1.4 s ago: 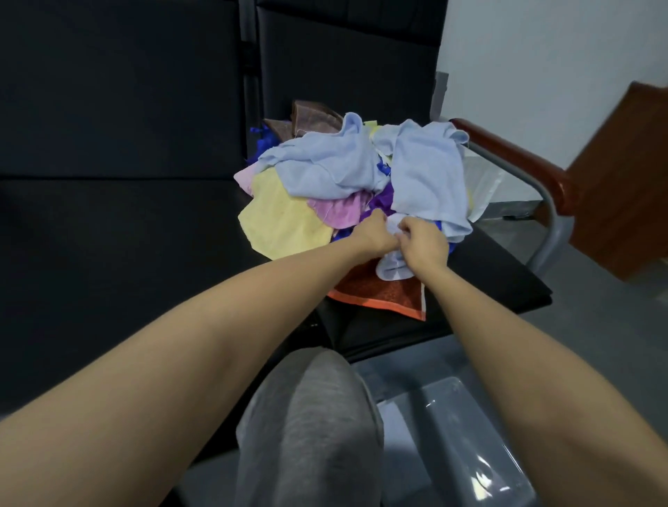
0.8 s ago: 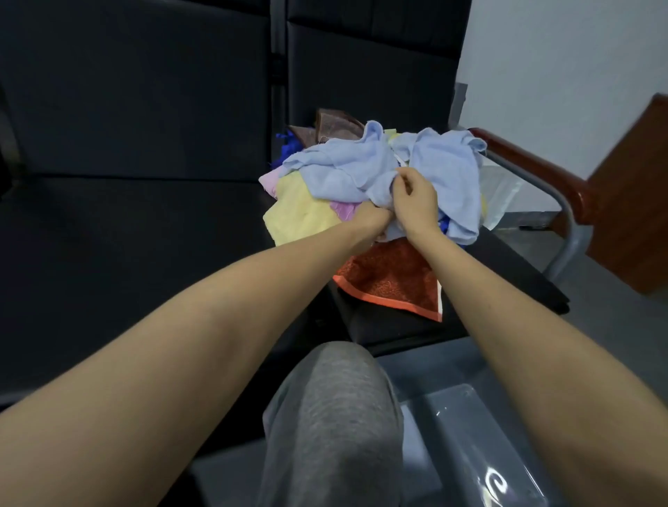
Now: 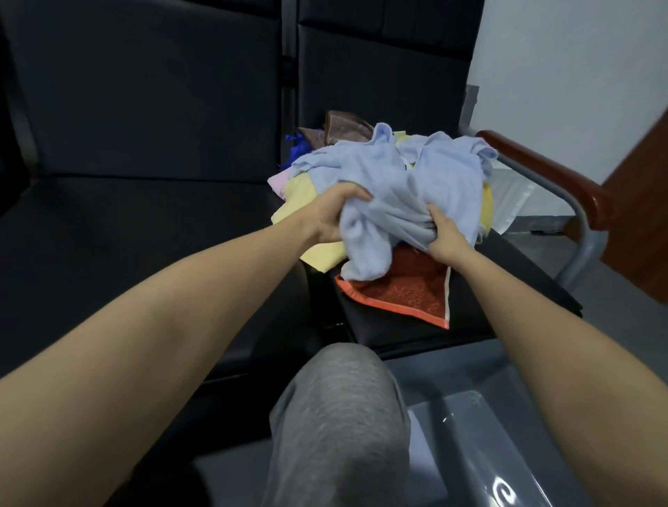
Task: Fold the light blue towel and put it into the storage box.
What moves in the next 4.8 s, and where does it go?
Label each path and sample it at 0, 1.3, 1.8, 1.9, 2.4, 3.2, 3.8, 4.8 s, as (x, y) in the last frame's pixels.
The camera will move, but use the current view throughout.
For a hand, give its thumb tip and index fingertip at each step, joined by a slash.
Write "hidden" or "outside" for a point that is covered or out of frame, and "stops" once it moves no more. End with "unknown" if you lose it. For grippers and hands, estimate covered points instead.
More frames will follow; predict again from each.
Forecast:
light blue towel: (384, 220) (303, 206) (162, 120) (129, 99) (151, 215) (127, 187) (164, 234) (182, 217)
right hand: (431, 246)/(427, 203) (282, 157)/(269, 147) unknown

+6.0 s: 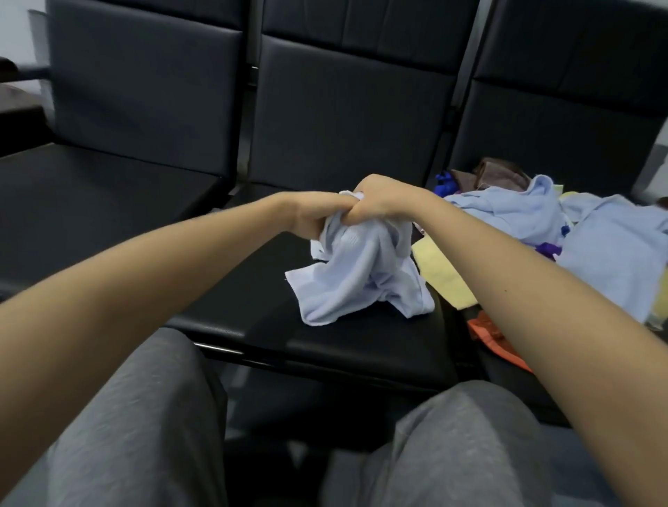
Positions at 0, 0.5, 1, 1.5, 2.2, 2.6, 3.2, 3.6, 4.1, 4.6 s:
light blue towel: (360, 261) (374, 246) (354, 259) (359, 261) (366, 253) (354, 290) (362, 116) (336, 300) (317, 307) (315, 313)
left hand: (364, 222)/(372, 236) (319, 230)/(330, 233) (327, 222)/(326, 230) (321, 236)/(323, 238) (327, 237)/(338, 241) (291, 296)/(291, 300) (292, 70)/(304, 67) (281, 267)/(272, 275) (256, 250)/(258, 250) (275, 237)/(271, 235)
right hand: (345, 220)/(357, 219) (445, 194)/(450, 189) (402, 253)/(407, 257) (377, 257)/(392, 248) (414, 277)/(421, 269) (406, 315)/(407, 310) (447, 107)/(435, 96) (430, 297)/(410, 293) (382, 243)/(380, 247) (364, 223)/(361, 222)

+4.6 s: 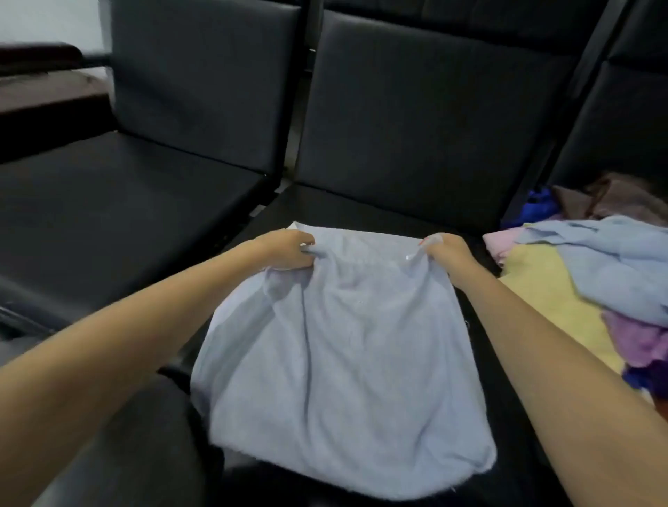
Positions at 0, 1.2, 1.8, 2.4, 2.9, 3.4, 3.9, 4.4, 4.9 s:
light blue towel: (350, 355) (344, 353) (344, 358) (343, 355) (341, 351) (340, 350) (341, 352) (343, 352) (342, 338)
left hand: (312, 258)/(308, 253) (274, 229)/(261, 234) (266, 216)/(256, 219) (264, 233)/(260, 231) (264, 233)/(263, 233) (266, 233)/(263, 232) (267, 232)/(263, 231) (268, 233)/(263, 233) (278, 213)/(271, 211)
right hand: (424, 248)/(420, 246) (412, 242)/(411, 246) (397, 240)/(399, 252) (417, 263)/(410, 268) (423, 264)/(414, 254) (408, 268)/(410, 247) (413, 267)/(418, 266) (415, 260)/(417, 263) (452, 245)/(452, 231)

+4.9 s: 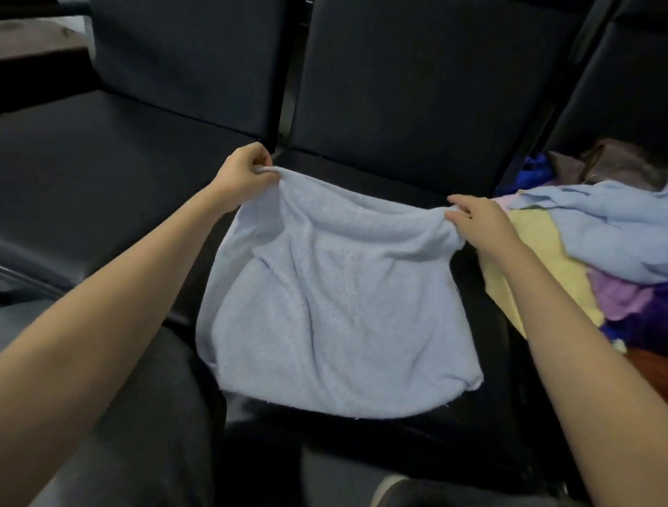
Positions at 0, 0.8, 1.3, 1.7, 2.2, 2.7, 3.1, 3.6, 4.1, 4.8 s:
light blue towel: (339, 298) (352, 285) (432, 156) (434, 125) (369, 290) (375, 271) (340, 249) (351, 254) (357, 253) (370, 296)
left hand: (276, 174)/(268, 172) (269, 157)/(273, 170) (336, 8)/(330, 1) (298, 67)/(292, 57) (266, 216)/(268, 219) (371, 257)/(384, 243) (368, 240)/(355, 226) (284, 250)/(313, 242) (318, 282)/(334, 275) (336, 274)/(331, 277)
right hand: (448, 208)/(448, 194) (534, 203)/(536, 203) (631, 52)/(597, 70) (580, 134)/(580, 151) (498, 277)/(505, 282) (457, 241)/(459, 225) (422, 253)/(411, 247) (403, 318)/(398, 281) (422, 305)/(411, 300) (431, 319)/(419, 316)

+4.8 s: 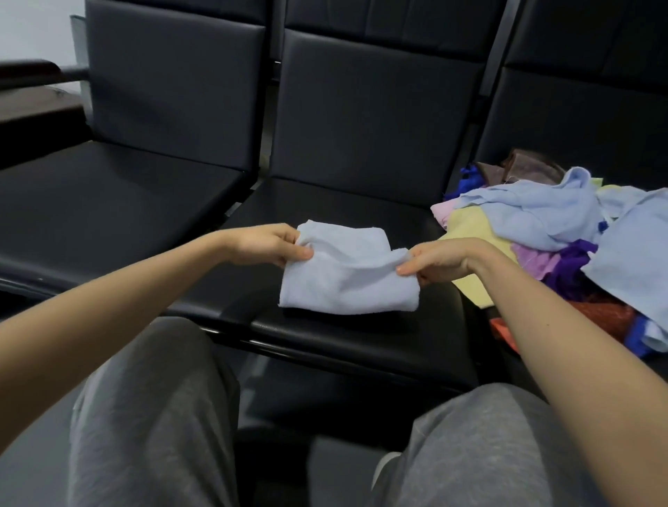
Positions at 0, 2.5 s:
light blue towel: (348, 272) outside
left hand: (320, 256)/(317, 266) (618, 478)/(569, 445)
right hand: (392, 280)/(387, 286) (627, 479)/(621, 490)

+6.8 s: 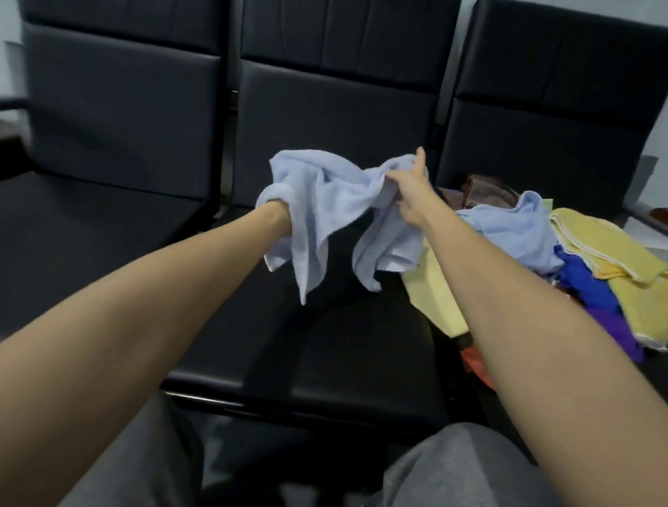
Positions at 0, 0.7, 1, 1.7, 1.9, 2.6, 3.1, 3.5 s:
light blue towel: (339, 199) (322, 250) (336, 263) (350, 279) (357, 270) (347, 288) (346, 279) (334, 324)
left hand: (305, 253)/(288, 256) (306, 282)/(298, 290) (299, 314)/(296, 299) (287, 302)/(284, 294) (318, 263)/(329, 266) (317, 285)/(317, 286) (315, 285)/(318, 281) (266, 346)/(274, 342)
right hand: (381, 173)/(413, 152) (272, 306)/(301, 281) (374, 275)/(374, 263) (394, 311)/(420, 302) (408, 288)/(416, 288) (395, 288)/(393, 285) (370, 330)/(378, 309) (381, 349)/(390, 346)

